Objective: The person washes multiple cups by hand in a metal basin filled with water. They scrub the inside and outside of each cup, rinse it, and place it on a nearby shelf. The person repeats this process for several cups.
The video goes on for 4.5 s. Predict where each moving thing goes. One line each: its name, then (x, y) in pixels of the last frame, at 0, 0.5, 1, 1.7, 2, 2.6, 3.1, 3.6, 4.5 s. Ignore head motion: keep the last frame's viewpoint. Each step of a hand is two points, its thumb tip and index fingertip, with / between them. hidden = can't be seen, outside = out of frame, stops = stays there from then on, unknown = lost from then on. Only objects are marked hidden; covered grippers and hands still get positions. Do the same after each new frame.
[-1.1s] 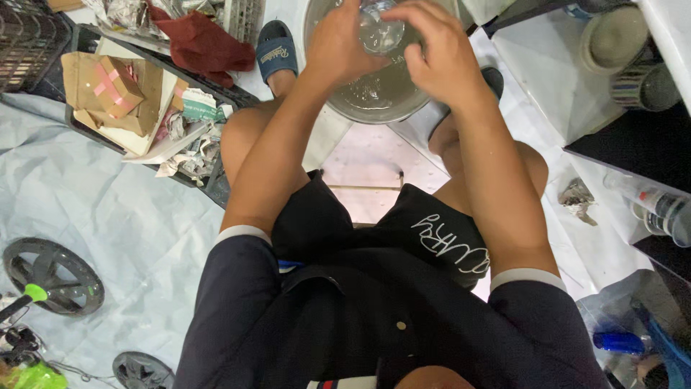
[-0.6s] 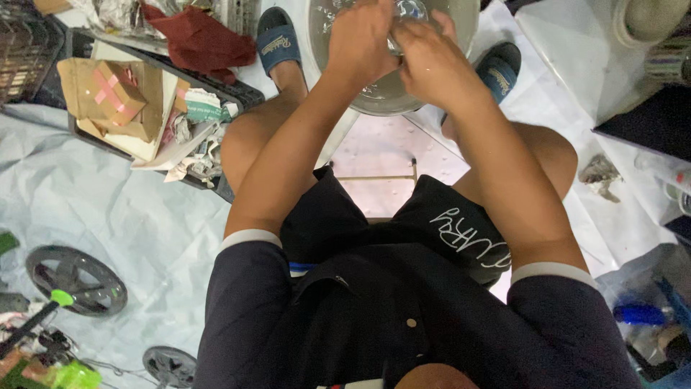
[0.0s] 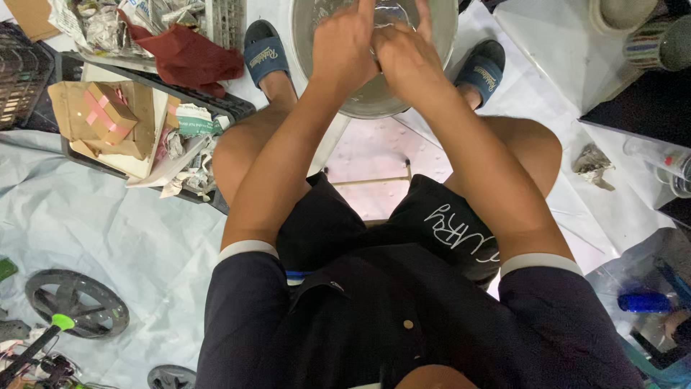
clear blue-tinted glass cup: (391, 24) (389, 20) (393, 24) (373, 29) (371, 36) (376, 47) (379, 54) (388, 35) (390, 37)
left hand: (374, 52)/(370, 5) (363, 49)/(365, 21) (365, 51)/(370, 24) (364, 48)/(359, 21) (360, 53)/(352, 29) unknown
right hand: (389, 60)/(378, 49) (387, 66)/(374, 48) (388, 67)/(383, 58) (392, 60)/(373, 48) (389, 61)/(378, 44) (392, 66)/(385, 39) (415, 55)/(411, 24) (428, 42)/(421, 12) (406, 85)/(386, 76)

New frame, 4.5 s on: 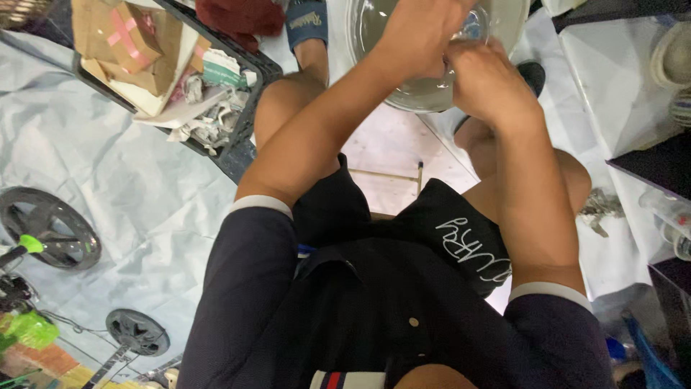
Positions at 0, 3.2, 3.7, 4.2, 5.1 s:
clear blue-tinted glass cup: (466, 26) (445, 18) (621, 39) outside hidden
left hand: (442, 54)/(471, 3) (432, 35)/(422, 5) (538, 50)/outside (500, 91)/(546, 39) (493, 76)/(512, 47)
right hand: (467, 79)/(449, 66) (480, 46)/(490, 21) (552, 69)/outside outside unknown

